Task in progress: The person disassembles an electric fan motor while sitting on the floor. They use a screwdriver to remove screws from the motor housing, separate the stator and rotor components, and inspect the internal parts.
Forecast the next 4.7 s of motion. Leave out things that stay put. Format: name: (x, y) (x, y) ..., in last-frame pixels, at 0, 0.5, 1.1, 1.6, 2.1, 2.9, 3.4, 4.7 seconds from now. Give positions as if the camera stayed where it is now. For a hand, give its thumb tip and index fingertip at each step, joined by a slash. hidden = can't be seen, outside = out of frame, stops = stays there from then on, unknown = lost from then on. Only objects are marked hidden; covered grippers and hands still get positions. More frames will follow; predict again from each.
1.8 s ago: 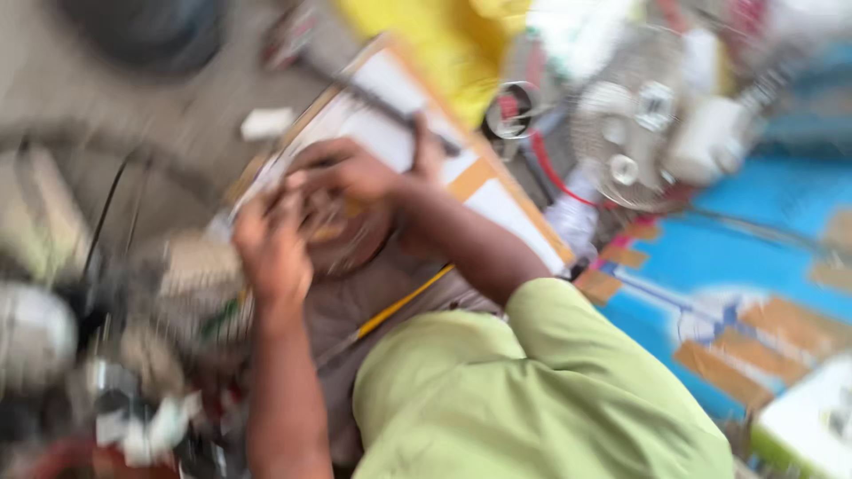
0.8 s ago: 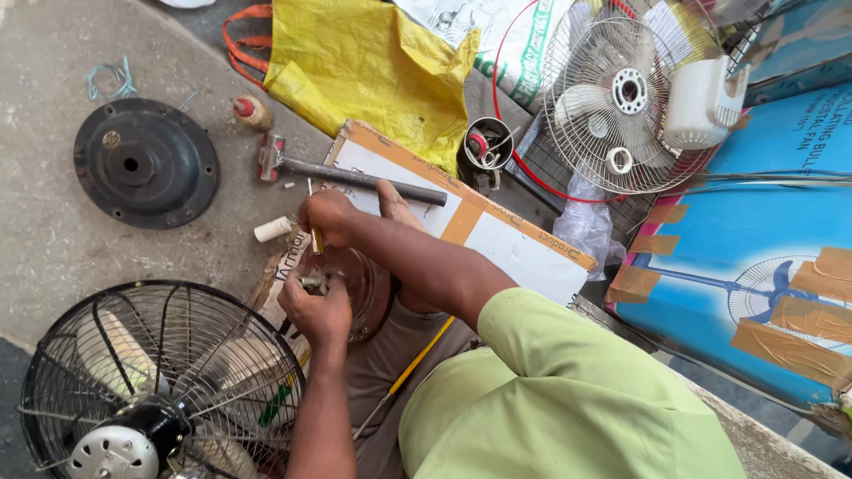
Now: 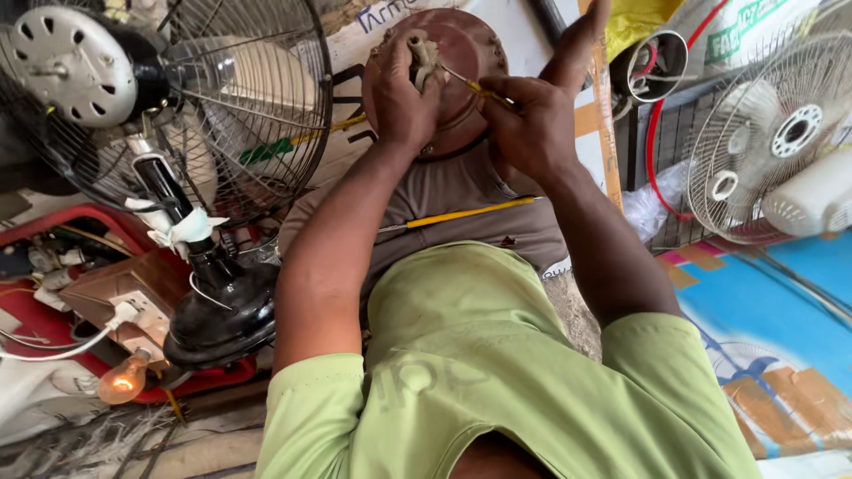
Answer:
round maroon fan motor: (442, 82) (443, 82) (418, 81) (418, 79) (416, 79) (411, 87) (411, 76) (420, 79)
small yellow screwdriver: (477, 88) (468, 80) (440, 78) (423, 72) (422, 73) (411, 67) (404, 62) hidden
beige motor shaft bracket: (425, 60) (423, 56) (393, 55) (384, 55) (379, 56) (373, 59) (373, 52) (395, 61)
left hand: (437, 73)/(414, 31) (435, 69)/(422, 30) (402, 67)/(394, 35) (411, 62)/(394, 35) (409, 62)/(388, 44) (404, 52)/(381, 36) (400, 56)/(379, 40) (408, 66)/(393, 61)
right hand: (484, 103)/(484, 81) (479, 95)/(481, 77) (441, 85)/(436, 73) (434, 71)/(435, 97) (427, 71)/(428, 67) (422, 62)/(425, 16) (416, 69)/(418, 43) (452, 75)/(445, 34)

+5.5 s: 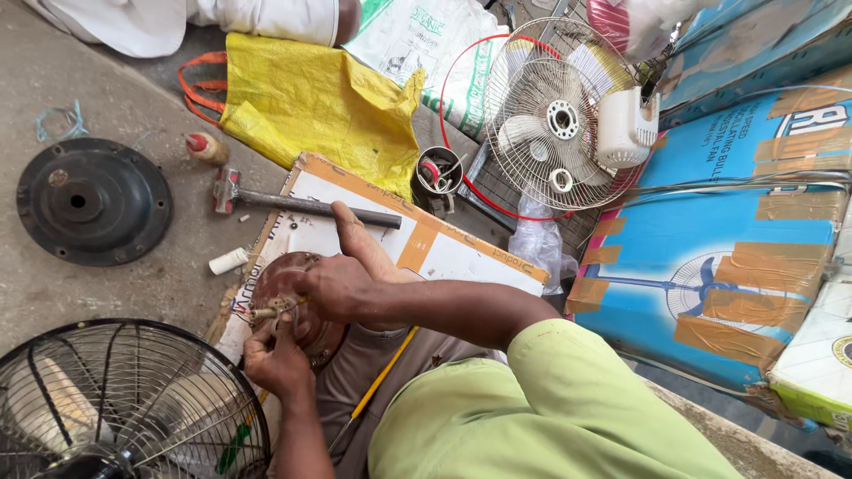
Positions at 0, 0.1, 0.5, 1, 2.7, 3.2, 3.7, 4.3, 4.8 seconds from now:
round maroon fan motor: (298, 306) (299, 307) (299, 304) (300, 303) (330, 298) (304, 299) (293, 310) (269, 320) (269, 320)
small yellow screwdriver: (301, 301) (301, 302) (299, 308) (296, 317) (246, 257) (310, 214) (315, 239) stops
thin yellow-sleeved metal tool: (379, 381) (379, 381) (379, 381) (379, 381) (379, 381) (379, 381) (379, 381) (377, 351) hidden
left hand: (284, 317)/(277, 325) (283, 316)/(276, 324) (287, 315)/(278, 322) (299, 348)/(286, 345) (300, 331)/(327, 313) (283, 337)/(302, 318) (277, 339)/(284, 315) outside (292, 427)/(292, 417)
right hand: (315, 304)/(306, 293) (310, 304)/(302, 292) (314, 308)/(309, 296) (311, 340)/(285, 315) (251, 262)/(246, 261) (311, 226)/(310, 210) (373, 337)/(364, 339) (394, 326)/(377, 328) (455, 189)/(457, 186)

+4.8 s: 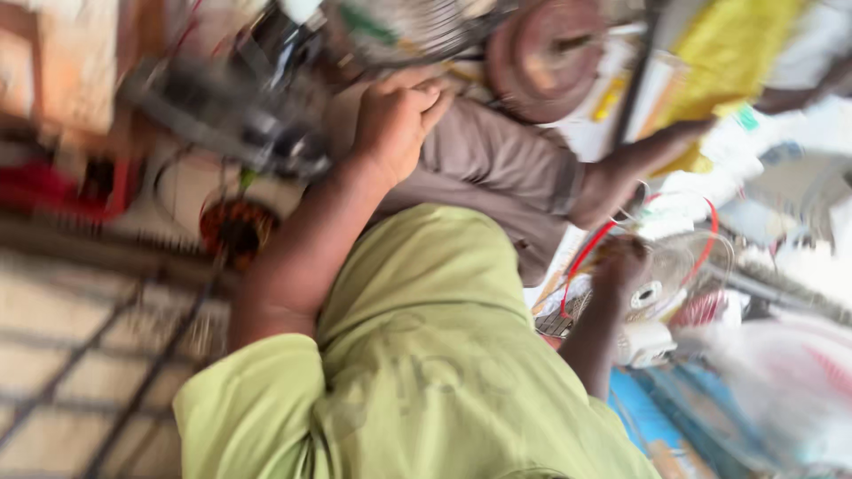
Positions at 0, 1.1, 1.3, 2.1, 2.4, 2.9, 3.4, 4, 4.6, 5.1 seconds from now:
round maroon fan motor: (546, 56) (546, 56) (546, 56) (546, 56) (546, 56) (530, 40) (603, 23) (603, 23) (533, 37) (513, 53)
long green-handled screwdriver: hidden (396, 58) (391, 68) (427, 85) (405, 77) (440, 97) (504, 159) (837, 90) outside (794, 48)
left hand: (442, 101)/(451, 99) (380, 18)/(371, 18) (388, 27)/(382, 25) (439, 23)/(445, 14) (389, 54)/(399, 60) (415, 81)/(419, 85) (480, 154)/(484, 152) (710, 98)/(715, 91) (527, 64)/(504, 68) (493, 83)/(458, 89)
right hand: (623, 226)/(627, 228) (512, 207)/(507, 209) (509, 213)/(504, 218) (560, 220)/(556, 219) (557, 89)/(574, 101) (578, 51)/(574, 51) (600, 112)/(597, 95) (836, 96)/outside (847, 44)/outside (781, 75)/outside

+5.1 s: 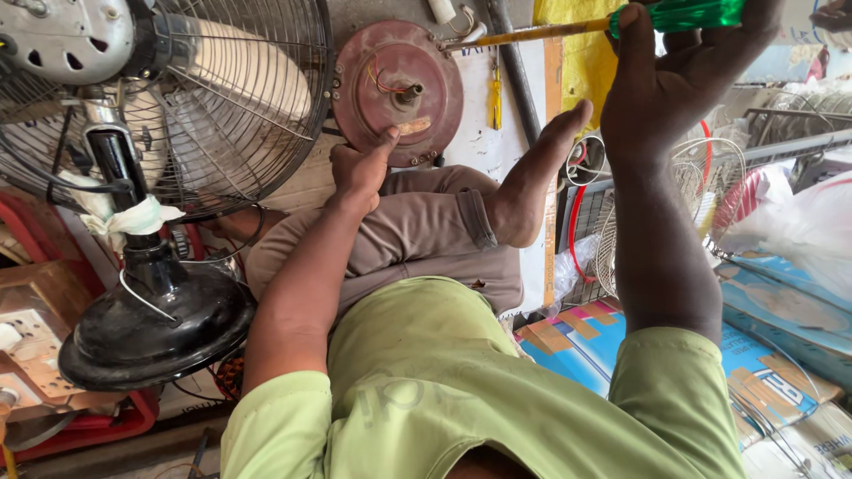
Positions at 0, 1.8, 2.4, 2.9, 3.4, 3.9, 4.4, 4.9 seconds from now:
round maroon fan motor: (398, 93) (402, 89) (398, 77) (397, 74) (399, 92) stops
long green-handled screwdriver: (599, 25) outside outside outside (488, 16) (499, 31) (627, 76) (573, 67)
left hand: (394, 130)/(371, 146) (355, 112)/(361, 136) (350, 91)/(359, 122) (345, 81)/(354, 104) (336, 100)/(346, 115) (381, 138)/(381, 135) (376, 139)/(373, 129) (358, 130)/(360, 125)
right hand: (628, 22)/outside outside outside outside outside outside (690, 67)/(704, 58) (631, 58)/(725, 32)

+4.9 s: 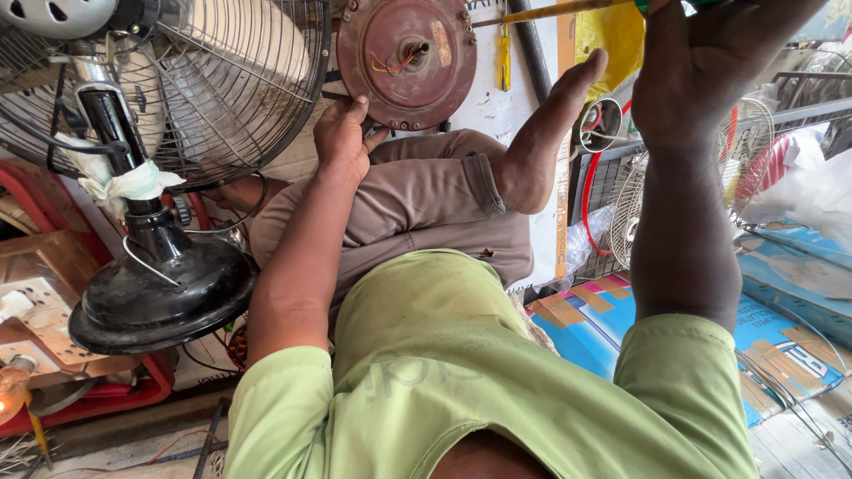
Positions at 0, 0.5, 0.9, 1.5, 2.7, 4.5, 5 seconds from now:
round maroon fan motor: (406, 56) (405, 57) (366, 56) (366, 52) (358, 53) (355, 54) (393, 55)
long green-handled screwdriver: (592, 5) (578, 2) outside outside outside outside outside
left hand: (363, 95)/(365, 91) (358, 100)/(359, 94) (322, 84)/(329, 84) (314, 83)/(311, 76) (300, 75)/(297, 69) (292, 56)/(304, 66) (367, 105)/(369, 102)
right hand: outside (636, 2)/outside outside outside outside outside unknown

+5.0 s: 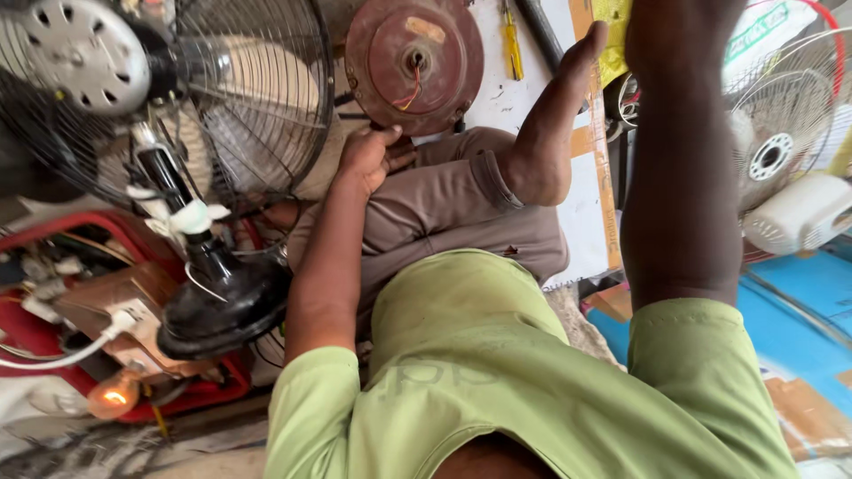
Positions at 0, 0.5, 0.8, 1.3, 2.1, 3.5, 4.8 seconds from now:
round maroon fan motor: (414, 63) (417, 68) (421, 59) (422, 63) (422, 32) (419, 44) (415, 59)
long green-handled screwdriver: outside (540, 40) (601, 10) (595, 9) outside outside outside
left hand: (394, 116)/(397, 112) (368, 100)/(376, 100) (401, 121)/(396, 110) (400, 111)/(395, 106) (414, 78)/(406, 81) (390, 99)/(402, 99) (327, 38)/(331, 34)

